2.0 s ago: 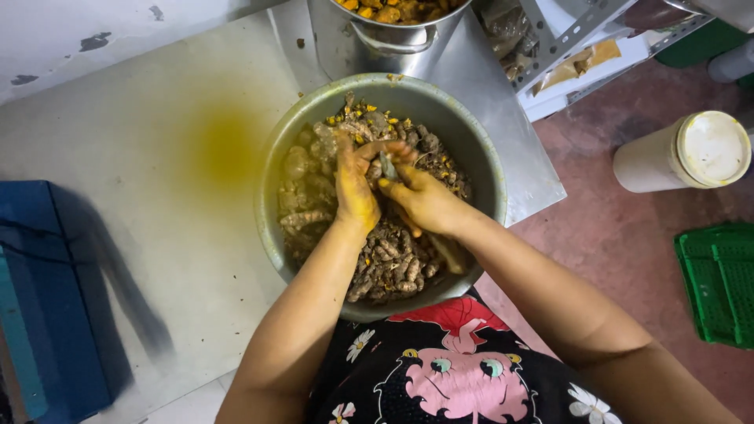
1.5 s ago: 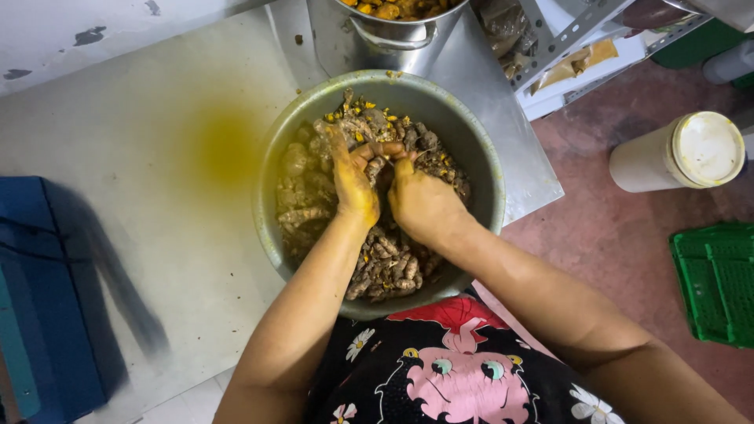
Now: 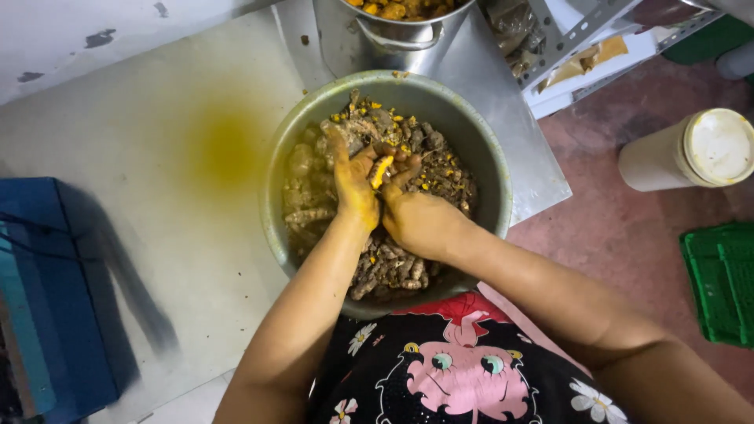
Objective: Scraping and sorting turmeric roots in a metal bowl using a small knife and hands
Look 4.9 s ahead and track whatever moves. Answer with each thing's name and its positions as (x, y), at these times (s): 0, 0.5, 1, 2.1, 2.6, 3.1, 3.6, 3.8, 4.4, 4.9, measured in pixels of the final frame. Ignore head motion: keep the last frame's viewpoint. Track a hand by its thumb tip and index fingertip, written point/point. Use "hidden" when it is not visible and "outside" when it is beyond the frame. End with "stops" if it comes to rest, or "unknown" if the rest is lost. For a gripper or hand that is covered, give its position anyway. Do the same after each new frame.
small knife with wooden handle: hidden (394, 167) (399, 173) hidden hidden hidden (404, 177) (403, 182) (399, 196) (415, 160)
small finger-shaped turmeric root: (381, 171) (374, 171) (383, 171) (389, 165) (390, 170) (391, 170) (386, 175) (391, 172) (388, 171) (397, 171)
left hand: (326, 135)/(392, 152) (348, 138)/(400, 141) (354, 136)/(404, 142) (357, 142)/(395, 135) (358, 140)/(400, 134) (356, 142)/(413, 145) (347, 143)/(411, 142) (353, 143)/(415, 154) (345, 141)/(405, 146) (381, 134)/(408, 150)
right hand: (383, 215)/(394, 208) (373, 183)/(395, 181) (397, 191)/(412, 187) (389, 199)/(401, 192) (384, 209)/(400, 199) (389, 201)/(401, 195) (394, 193)/(405, 194) (390, 202)/(404, 199) (390, 209)/(401, 209) (394, 168)/(407, 168)

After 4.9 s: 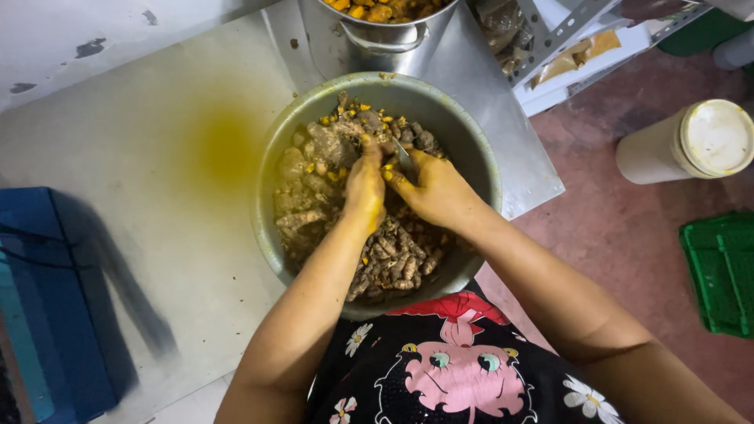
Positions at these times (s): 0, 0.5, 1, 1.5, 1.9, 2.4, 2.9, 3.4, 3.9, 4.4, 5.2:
small knife with wooden handle: (404, 161) (396, 163) (397, 159) (404, 167) hidden hidden hidden (396, 182) (414, 181) (432, 180) (420, 179)
small finger-shaped turmeric root: (386, 172) (381, 168) (381, 168) (385, 168) (380, 170) (378, 173) (381, 169) (384, 171) (388, 174) (379, 157) (384, 129)
left hand: (369, 136)/(397, 151) (353, 141)/(394, 139) (358, 143)/(391, 144) (353, 141)/(392, 145) (361, 134)/(397, 144) (357, 141)/(391, 149) (351, 137)/(397, 148) (337, 137)/(405, 151) (355, 140)/(407, 157) (388, 168)/(382, 133) (378, 139)/(378, 110)
right hand: (382, 170)/(397, 169) (391, 183)/(407, 174) (401, 177)/(419, 160) (400, 185)/(419, 187) (381, 210)/(397, 209) (391, 209)/(401, 203) (383, 202)/(398, 198) (388, 199)/(399, 202) (379, 211)/(394, 206) (413, 184)/(426, 181) (407, 177)/(418, 142)

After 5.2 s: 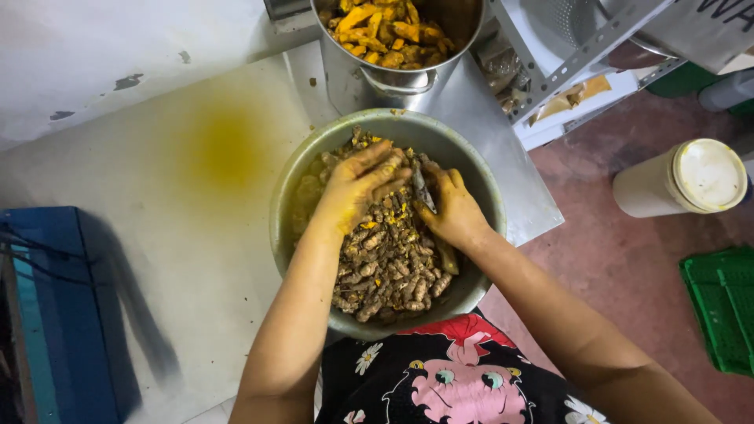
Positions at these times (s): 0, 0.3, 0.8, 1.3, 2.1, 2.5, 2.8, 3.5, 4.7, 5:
small knife with wooden handle: (429, 207) (431, 204) (432, 218) (408, 138) (384, 146) (385, 161) (386, 148) (387, 160) (386, 211) (379, 206)
small finger-shaped turmeric root: (397, 161) (399, 186) (401, 177) (384, 155) (376, 164) (378, 163) (380, 163) (383, 162) (383, 199) (379, 200)
left hand: (392, 171)/(392, 145) (404, 189)/(409, 166) (387, 171)/(395, 155) (371, 163)/(372, 144) (375, 166)/(370, 148) (379, 165)/(376, 157) (380, 165)/(376, 154) (379, 163)/(376, 156) (379, 206)/(376, 189) (373, 205)/(370, 190)
right hand: (417, 206)/(427, 173) (415, 207)/(423, 180) (420, 196)/(421, 185) (388, 155)/(400, 145) (371, 183)/(398, 154) (383, 185)/(401, 163) (388, 187)/(406, 158) (384, 184)/(402, 163) (393, 219)/(394, 177) (385, 215)/(384, 185)

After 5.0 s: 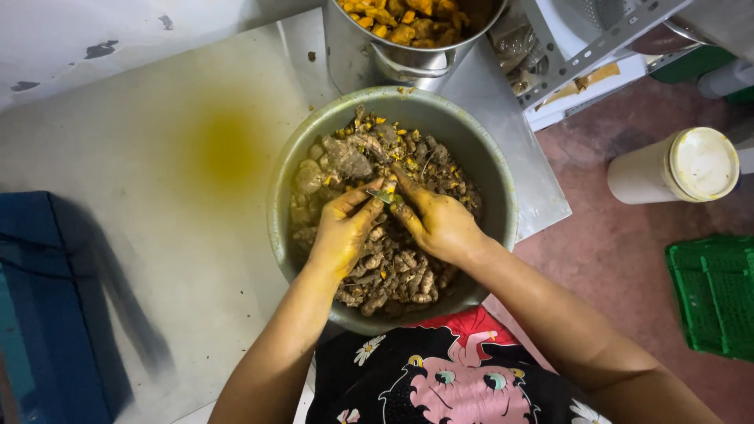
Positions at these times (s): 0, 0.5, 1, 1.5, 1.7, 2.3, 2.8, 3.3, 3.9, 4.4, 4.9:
small knife with wooden handle: (389, 198) (392, 191) (397, 180) (398, 186) (388, 205) (387, 210) (395, 203) (396, 189) (396, 194) (401, 187) (446, 229)
small finger-shaped turmeric root: (388, 191) (388, 193) (390, 197) (390, 204) (389, 196) (390, 199) (390, 200) (387, 206) (390, 194) (391, 198) (397, 191)
left hand: (382, 197)/(378, 179) (381, 201)/(379, 188) (389, 201)/(382, 181) (396, 213)/(384, 191) (396, 211)/(386, 183) (392, 215)/(383, 187) (393, 216)/(383, 189) (395, 219)/(383, 194) (385, 202)/(380, 186) (390, 205)/(385, 186) (390, 203)/(386, 182)
right hand: (396, 208)/(395, 176) (400, 202)/(396, 177) (405, 192)/(397, 175) (401, 196)/(393, 176) (397, 217)/(397, 179) (396, 219)/(397, 183) (404, 212)/(398, 185) (403, 203)/(397, 186) (400, 202)/(394, 171) (407, 199)/(404, 198) (422, 183)/(420, 203)

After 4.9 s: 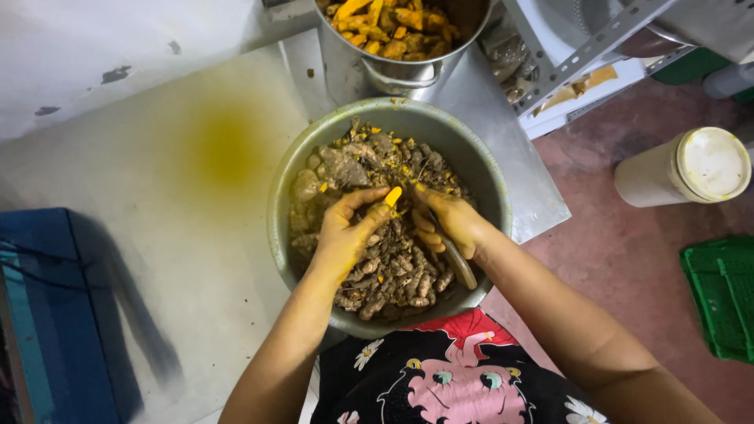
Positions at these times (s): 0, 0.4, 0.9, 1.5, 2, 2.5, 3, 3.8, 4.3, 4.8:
small knife with wooden handle: (442, 234) (454, 202) (451, 194) (417, 175) (418, 174) (417, 176) (419, 174) (446, 211) (440, 211) (438, 209)
small finger-shaped turmeric root: (391, 198) (409, 168) (401, 174) (410, 161) (413, 167) (412, 167) (412, 168) (417, 174) (417, 165) (416, 166)
left hand: (385, 209)/(381, 190) (411, 175)/(402, 158) (413, 172)/(411, 145) (413, 171)/(410, 145) (412, 174)/(412, 153) (410, 173)/(411, 156) (408, 174)/(407, 163) (413, 173)/(417, 160) (409, 167)/(414, 160) (414, 170)/(414, 167)
right hand: (417, 190)/(415, 209) (449, 162)/(431, 184) (458, 147)/(428, 165) (413, 181)/(422, 137) (417, 179)/(418, 147) (414, 181)/(417, 147) (420, 178)/(422, 142) (420, 169)/(415, 150) (420, 183)/(432, 137) (421, 173)/(424, 149)

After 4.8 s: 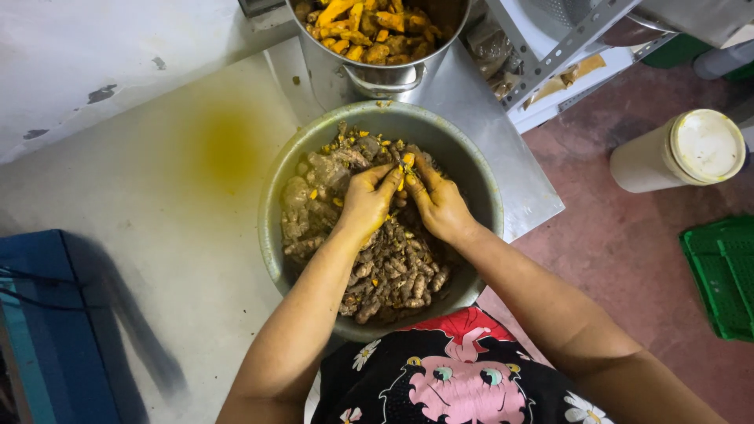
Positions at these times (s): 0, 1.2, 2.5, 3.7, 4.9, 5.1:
small knife with wooden handle: (428, 210) (438, 219) (439, 220) (441, 226) (438, 222) (437, 220)
right hand: (408, 175)/(410, 151) (415, 172)/(411, 154) (415, 171)/(410, 149) (412, 175)/(408, 165) (414, 175)/(408, 168) (408, 174)/(403, 152)

